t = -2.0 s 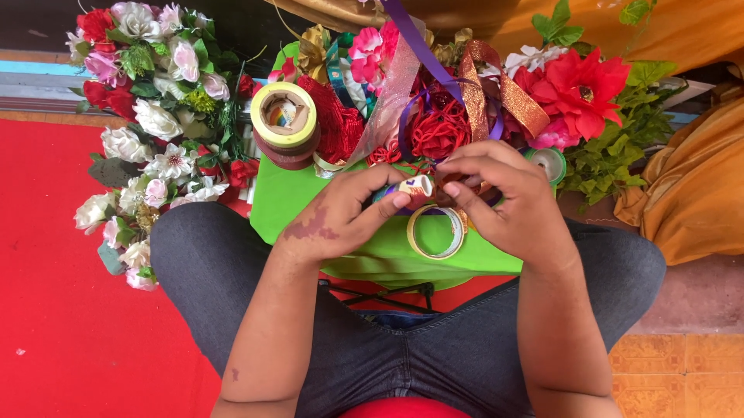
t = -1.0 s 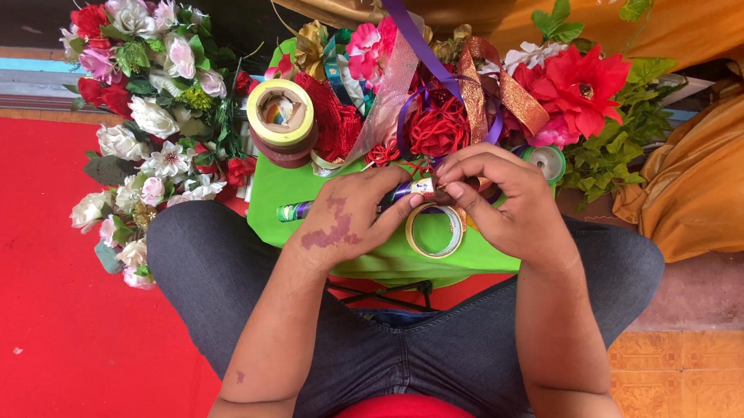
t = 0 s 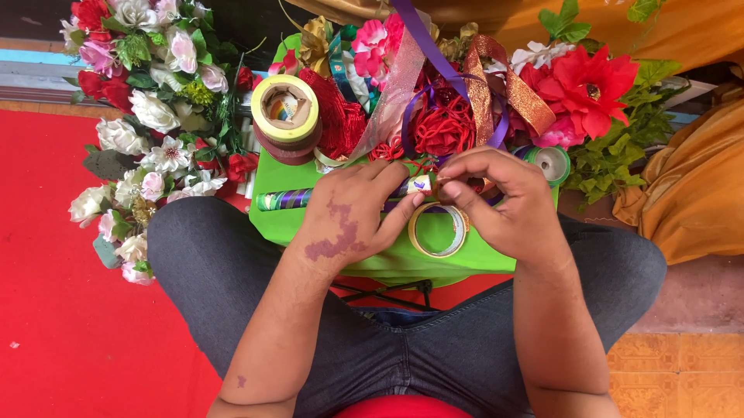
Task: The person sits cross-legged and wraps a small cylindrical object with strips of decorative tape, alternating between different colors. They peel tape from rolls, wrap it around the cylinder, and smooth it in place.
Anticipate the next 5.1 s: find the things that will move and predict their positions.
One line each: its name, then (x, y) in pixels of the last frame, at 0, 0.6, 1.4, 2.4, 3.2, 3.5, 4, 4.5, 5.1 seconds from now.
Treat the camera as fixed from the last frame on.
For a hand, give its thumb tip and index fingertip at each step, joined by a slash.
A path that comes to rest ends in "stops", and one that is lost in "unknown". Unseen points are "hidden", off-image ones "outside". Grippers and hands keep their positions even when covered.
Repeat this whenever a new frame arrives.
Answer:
purple and green ribbon-wrapped tube: (346, 193) (344, 197) (344, 199) (346, 193) (361, 199) (387, 196) (406, 195) stops
copper glitter ribbon strip: (439, 186) (430, 190) (429, 186) (436, 174) hidden hidden hidden (422, 208) (425, 204)
left hand: (419, 196)/(405, 181) (418, 194)/(402, 185) (417, 193)/(400, 183) (418, 189)/(403, 172) (426, 190)/(417, 178) (425, 192)/(418, 191) (427, 193)/(422, 207) (409, 173)/(414, 206) (425, 199)/(423, 205)
right hand: (446, 185)/(447, 177) (428, 189)/(429, 187) (427, 185)/(427, 184) (441, 178)/(439, 167) (429, 186)/(429, 184) (429, 187)/(429, 187) (429, 193)/(432, 198) stops

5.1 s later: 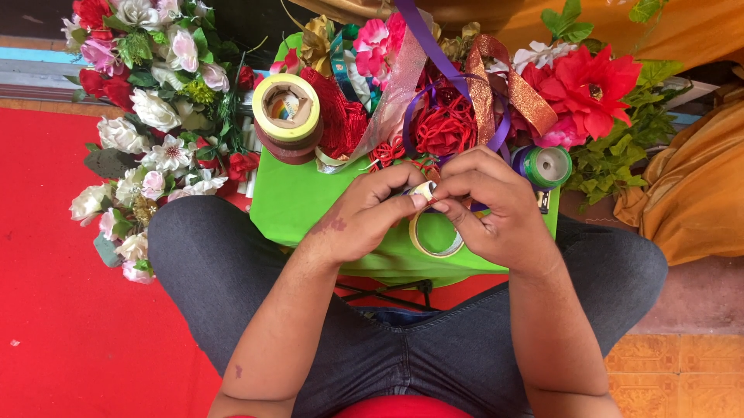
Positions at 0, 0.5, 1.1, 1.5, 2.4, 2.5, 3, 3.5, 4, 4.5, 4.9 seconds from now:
purple and green ribbon-wrapped tube: (413, 195) (415, 197) (406, 193) (411, 187) (409, 207) (409, 207) (328, 184) (328, 196) (328, 208) stops
yellow masking tape roll: (437, 230) (437, 230) (437, 230) (437, 230) (437, 230) (437, 230) (437, 230) (434, 229) (439, 230) (436, 167) (402, 157)
copper glitter ribbon strip: (427, 203) (425, 204) (434, 196) (439, 184) (437, 182) (437, 182) (390, 178) (389, 197) (389, 203) stops
left hand: (427, 198)/(424, 204) (415, 191)/(420, 204) (425, 195)/(434, 195) (412, 178)/(435, 170) (416, 175)/(442, 165) (416, 176)/(442, 168) (386, 178)/(391, 156) (389, 197)/(389, 181) (386, 206)/(383, 184) (401, 190)/(423, 167) (413, 186)/(411, 170)
right hand: (435, 196)/(435, 196) (433, 195)/(434, 196) (438, 190)/(439, 184) (440, 189)/(457, 153) (448, 178)/(456, 177) (447, 177)/(456, 177) (450, 216)/(440, 213) (427, 246)/(439, 249) (452, 253)/(456, 249) (434, 212)/(438, 208) (444, 183)/(457, 176)

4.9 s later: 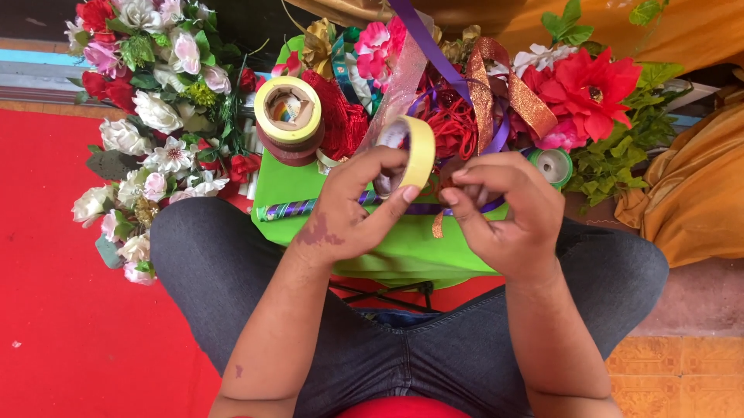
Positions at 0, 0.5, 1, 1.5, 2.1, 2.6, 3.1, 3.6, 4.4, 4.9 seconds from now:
yellow masking tape roll: (403, 159) (416, 170) (410, 151) (417, 151) (422, 147) (428, 151) (423, 151) (434, 160) (419, 157) (417, 160)
left hand: (414, 187)/(412, 172) (388, 168)/(384, 108) (412, 171)/(425, 165) (426, 189)/(426, 164) (428, 184)/(430, 164) (435, 192)/(437, 175) (432, 192)/(431, 176) (440, 199)/(441, 183) (435, 193)/(437, 179) (432, 190)/(434, 181)
right hand: (445, 185)/(457, 178) (433, 197)/(453, 185) (450, 172)/(448, 162) (438, 175)/(443, 161) (436, 174)/(444, 167) (444, 177)/(454, 171) (446, 175)/(453, 173) (458, 177)/(457, 181) (445, 174)/(448, 177) (442, 178)/(444, 182)

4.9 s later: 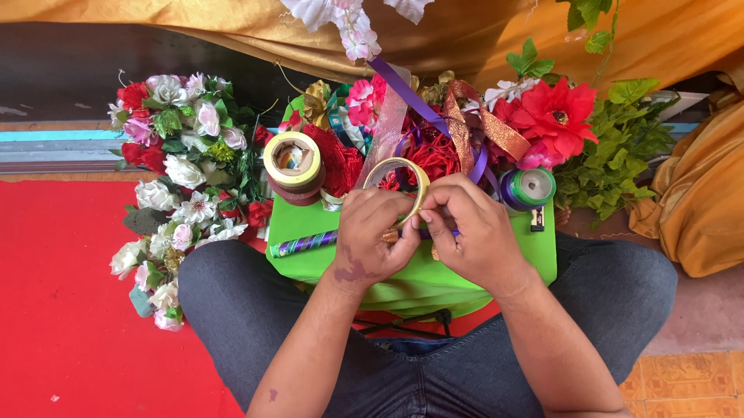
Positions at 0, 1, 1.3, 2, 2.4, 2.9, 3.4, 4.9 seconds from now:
yellow masking tape roll: (395, 190) (392, 191) (393, 195) (390, 191) (394, 192) (395, 191) (394, 191) (403, 214)
left hand: (417, 215)/(419, 207) (414, 214)/(416, 209) (414, 216)/(414, 214) (409, 210)/(413, 206) (414, 213)/(417, 205) (415, 214)/(420, 206) (409, 211)/(415, 204) (403, 223)/(412, 221)

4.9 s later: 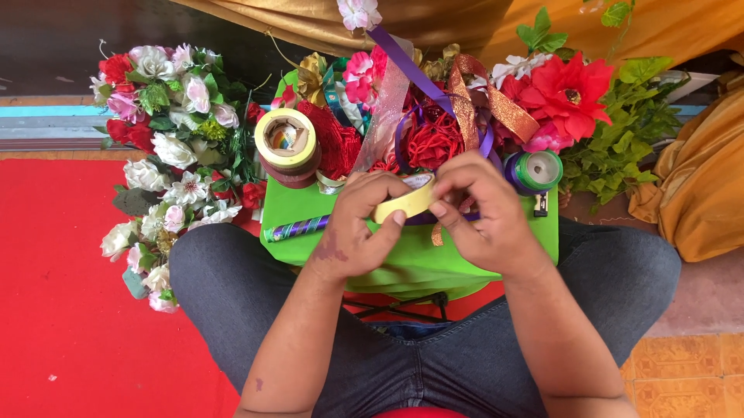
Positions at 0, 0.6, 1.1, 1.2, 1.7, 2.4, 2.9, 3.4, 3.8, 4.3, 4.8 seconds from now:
purple and green ribbon-wrapped tube: (324, 222) (344, 216) (349, 207) (347, 200) (347, 171) (404, 189) (407, 197) (415, 229) (414, 251) (423, 248) (411, 201)
yellow masking tape roll: (405, 200) (427, 206) (426, 215) (428, 211) (397, 215) (404, 220) stops
copper glitter ribbon strip: hidden (388, 217) (386, 204) (383, 185) (359, 147) (424, 181) (434, 179) (436, 201) (435, 230) (429, 233) (423, 191)
small piece of masking tape: hidden hidden hidden hidden hidden (463, 142) (481, 137) (482, 147) (469, 164) (454, 155) (482, 149)
left hand: (403, 208)/(413, 206) (372, 220)/(370, 195) (363, 215)/(363, 195) (357, 204)/(360, 180) (343, 167)/(364, 151) (399, 193)/(419, 180) (402, 195)/(423, 188) (415, 210)/(446, 212) (411, 231)/(445, 245) (419, 233)/(454, 242) (403, 190)/(433, 198)
right hand: (432, 202)/(433, 195) (441, 236)/(444, 191) (435, 247)/(431, 204) (433, 245)/(429, 211) (400, 246)/(389, 217) (434, 195)/(471, 138) (454, 182)/(492, 134) (457, 194)/(492, 146) (449, 220)/(476, 158) (444, 236)/(463, 150) (436, 198)/(490, 150)

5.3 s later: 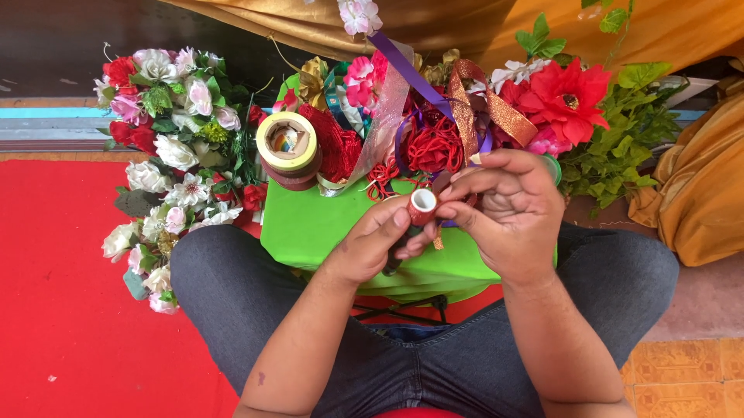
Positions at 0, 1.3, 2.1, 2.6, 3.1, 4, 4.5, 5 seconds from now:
purple and green ribbon-wrapped tube: (408, 232) (418, 213) (419, 214) (395, 224) stops
copper glitter ribbon strip: (423, 212) (423, 202) (425, 202) (389, 181) (384, 172) (384, 177) (384, 180) (389, 183)
small piece of masking tape: (475, 158) (458, 152) (459, 160) (444, 178) (444, 175) (448, 183) (460, 182) (452, 184)
left hand: (406, 204)/(440, 226) (412, 206)/(434, 223) (426, 209)/(437, 217) (377, 181)/(408, 192) (369, 174)/(403, 184) (370, 178)/(403, 189) (374, 179)/(405, 188) (379, 181)/(409, 190)
right hand: (437, 208)/(481, 159) (431, 212)/(463, 154) (437, 208)/(464, 160) (453, 181)/(449, 176) (449, 178)/(452, 172) (438, 193)/(454, 180) (451, 187)/(466, 181) (446, 190)/(460, 183)

